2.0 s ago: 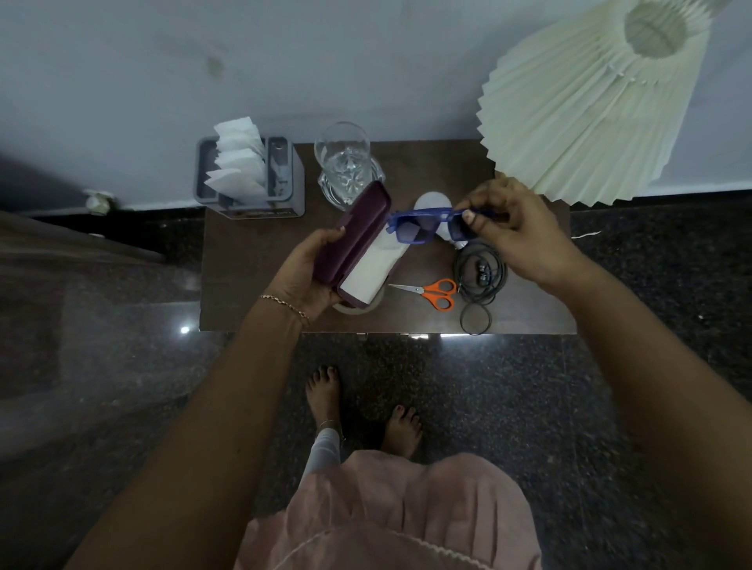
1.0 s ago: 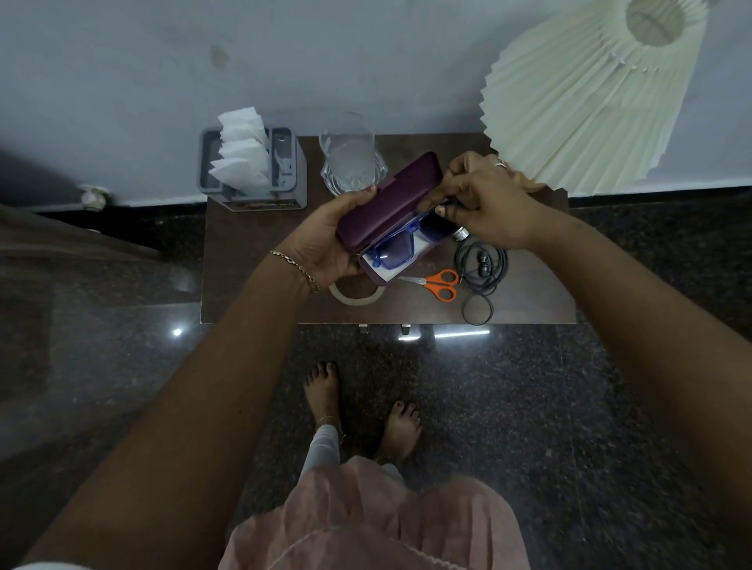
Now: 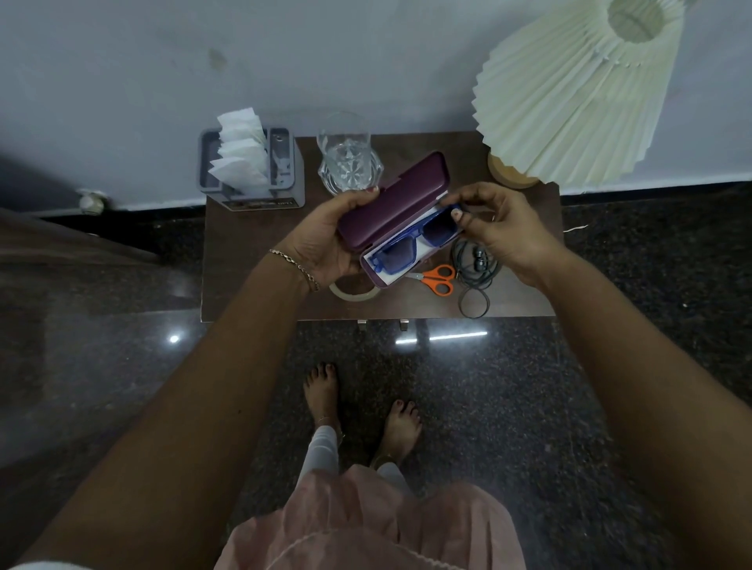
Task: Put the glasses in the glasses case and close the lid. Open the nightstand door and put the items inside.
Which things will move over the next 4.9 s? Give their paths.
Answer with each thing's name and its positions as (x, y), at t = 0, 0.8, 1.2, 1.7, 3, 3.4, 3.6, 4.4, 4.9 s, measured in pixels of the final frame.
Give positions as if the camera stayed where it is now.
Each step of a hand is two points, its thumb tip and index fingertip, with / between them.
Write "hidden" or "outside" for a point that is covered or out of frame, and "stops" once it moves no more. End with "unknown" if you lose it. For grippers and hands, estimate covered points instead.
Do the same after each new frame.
purple glasses case: (402, 220) (410, 228) (418, 238) (432, 252) (531, 244) (535, 236) (535, 245) stops
left hand: (378, 200)/(392, 205) (408, 269)/(406, 219) (394, 281)/(413, 206) (406, 284)/(430, 217) (468, 289)/(469, 281) (452, 270)/(454, 256) (428, 236)/(425, 224) (409, 208)/(416, 187) (404, 218)/(396, 186)
right hand: (453, 214)/(444, 202) (445, 189)/(427, 211) (425, 211)/(428, 218) (453, 221)/(450, 231) (543, 274)/(556, 280) (527, 263)/(536, 263) (471, 241)/(483, 231) (437, 218)/(443, 209) (445, 243)/(452, 227)

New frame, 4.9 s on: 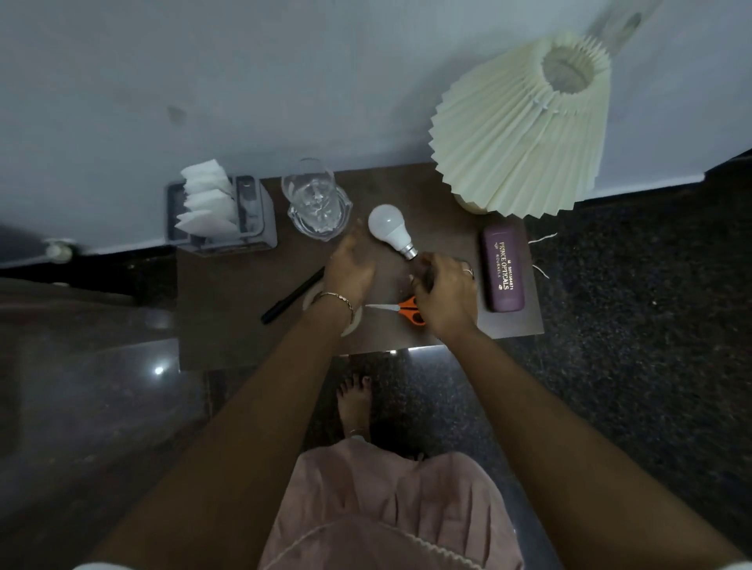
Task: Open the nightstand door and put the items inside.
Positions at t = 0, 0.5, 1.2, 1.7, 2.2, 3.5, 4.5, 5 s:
brown nightstand door: hidden hidden (285, 379) (293, 378) (285, 401) (212, 420) (206, 417) (206, 417)
brown nightstand door: hidden hidden (456, 335) (456, 335) (456, 335) (456, 335) (444, 354) (437, 372)
left hand: (374, 257)/(365, 224) (354, 360)/(332, 327) (360, 373)/(341, 356) (347, 375)/(347, 369) (325, 427)/(336, 423) (155, 503)/(174, 492) (373, 360)/(363, 333) (361, 374)/(387, 367)
right hand: (417, 277)/(423, 260) (412, 369)/(407, 352) (391, 358)/(390, 352) (387, 360)/(382, 358) (360, 400)/(353, 387) (200, 502)/(170, 489) (388, 373)/(421, 354) (391, 390)/(390, 387)

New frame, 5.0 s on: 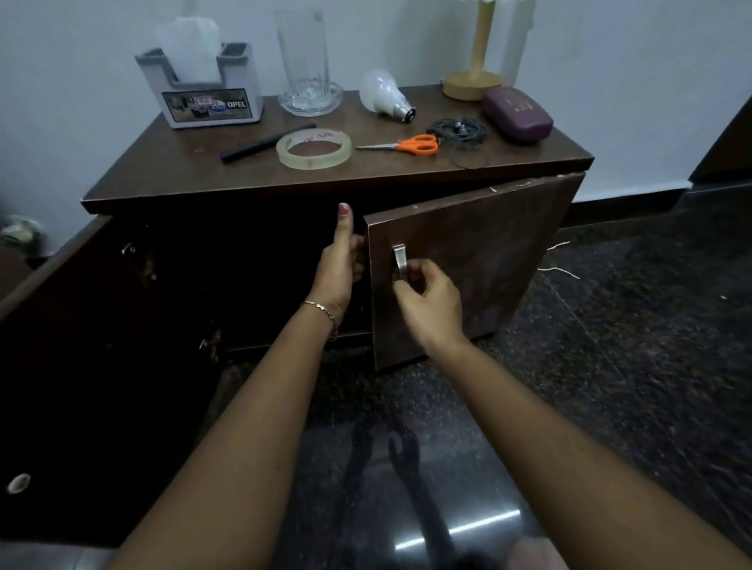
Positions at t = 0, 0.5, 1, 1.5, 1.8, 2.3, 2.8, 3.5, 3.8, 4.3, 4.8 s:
brown nightstand door: (464, 268) (503, 296) (616, 335) (702, 332) (719, 330) (556, 230) stops
clear tape roll: (314, 148) (314, 148) (314, 148) (314, 148) (314, 148) (314, 148) (314, 148) (312, 149) (312, 156) (314, 248) (292, 275)
left hand: (349, 209)/(389, 247) (468, 307)/(461, 309) (649, 346)/(589, 307) outside/(604, 298) outside/(617, 274) (578, 228)/(528, 194) (317, 164)/(316, 145) (308, 170)/(306, 157) (308, 177)/(306, 162) (310, 278)/(309, 263) (290, 293)/(287, 283)
right hand: (398, 279)/(395, 272) (496, 281)/(472, 331) (651, 302)/(598, 326) (750, 299)/(697, 325) (735, 307)/(719, 286) (596, 219)/(595, 189) (364, 184)/(371, 155) (335, 159)/(324, 146) (326, 178)/(333, 154) (322, 280)/(339, 248) (317, 297)/(313, 275)

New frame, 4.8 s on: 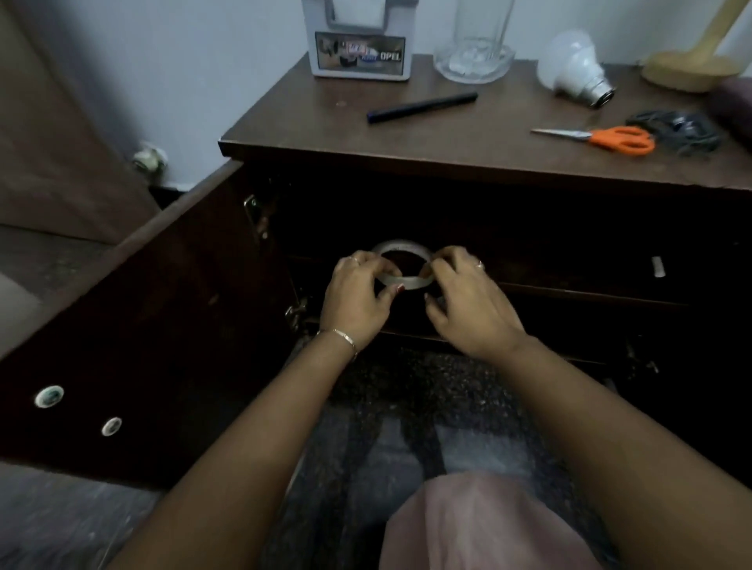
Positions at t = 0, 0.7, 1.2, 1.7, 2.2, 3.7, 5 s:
clear tape roll: (403, 264) (350, 217) (340, 201) stops
left hand: (398, 285)/(395, 273) (353, 228)/(339, 220) (364, 231)/(349, 223) (425, 170)/(415, 167) (417, 101)/(394, 94) (359, 267)/(347, 242) (397, 238)/(401, 218)
right hand: (429, 299)/(429, 271) (406, 286)/(402, 245) (401, 282)/(398, 240) (448, 201)/(460, 159) (459, 136)/(474, 104) (424, 224)/(435, 218) (423, 262)/(415, 251)

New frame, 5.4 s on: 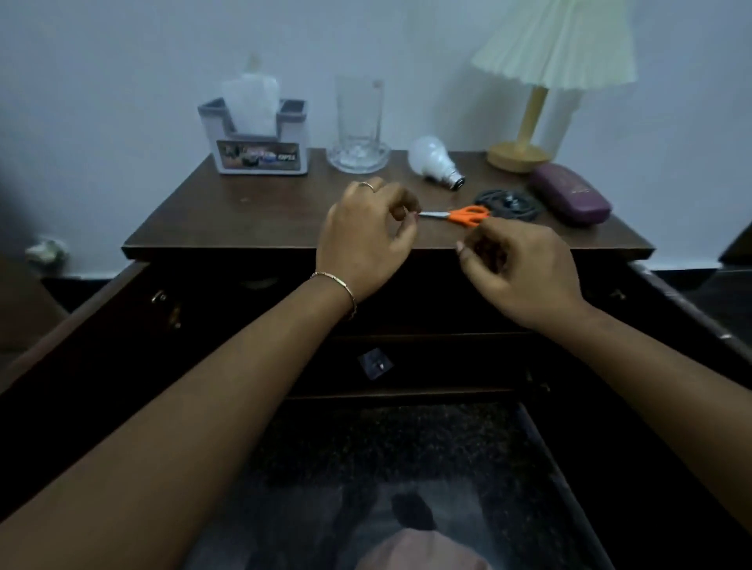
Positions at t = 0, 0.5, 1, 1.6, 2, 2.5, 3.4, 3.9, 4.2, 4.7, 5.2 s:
orange-handled scissors: (456, 215) (466, 216) (451, 198) (413, 194) (412, 192) (412, 187) (309, 339) (321, 313) (337, 307) (389, 294) (394, 276)
coiled dark earphones: (508, 206) (508, 206) (501, 204) (485, 201) (487, 196) (510, 174) (384, 322) (405, 291) (417, 284) (456, 281) (447, 259)
left hand: (412, 213)/(416, 210) (461, 216)/(473, 204) (437, 200)/(440, 194) (405, 196)/(411, 199) (406, 193)/(409, 196) (406, 186)/(411, 187) (301, 337)/(309, 342) (323, 318)/(323, 312) (332, 317)/(333, 309) (390, 307)/(391, 294) (404, 292)/(398, 282)
right hand: (460, 246)/(471, 254) (542, 225)/(546, 191) (496, 218)/(507, 188) (479, 204)/(488, 195) (517, 200)/(504, 198) (523, 182)/(514, 173) (392, 336)/(377, 328) (408, 297)/(398, 287) (421, 284)/(411, 277) (482, 276)/(469, 269) (448, 274)/(447, 273)

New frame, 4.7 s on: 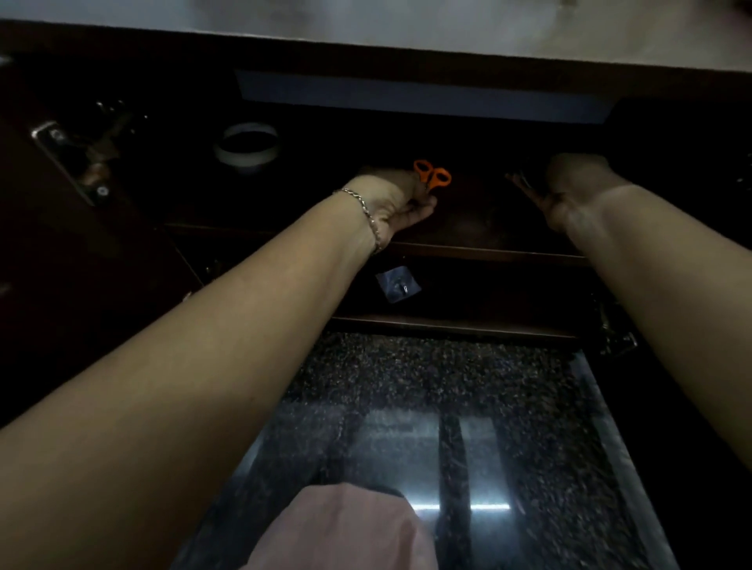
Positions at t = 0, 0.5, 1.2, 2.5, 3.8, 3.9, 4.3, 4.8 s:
purple glasses case: outside outside outside outside outside outside outside (634, 265)
orange-handled scissors: (427, 182) (437, 162) (436, 157) hidden hidden hidden hidden hidden
coiled dark earphones: (525, 182) (519, 145) hidden hidden hidden hidden hidden hidden
left hand: (425, 205)/(428, 183) (448, 187)/(441, 173) (451, 195)/(444, 177) (743, 62)/(738, 39) outside outside outside (691, 259)/(691, 263)
right hand: (571, 171)/(550, 162) (518, 165)/(515, 167) (510, 204)/(555, 152) outside outside outside outside (710, 305)/(735, 242)

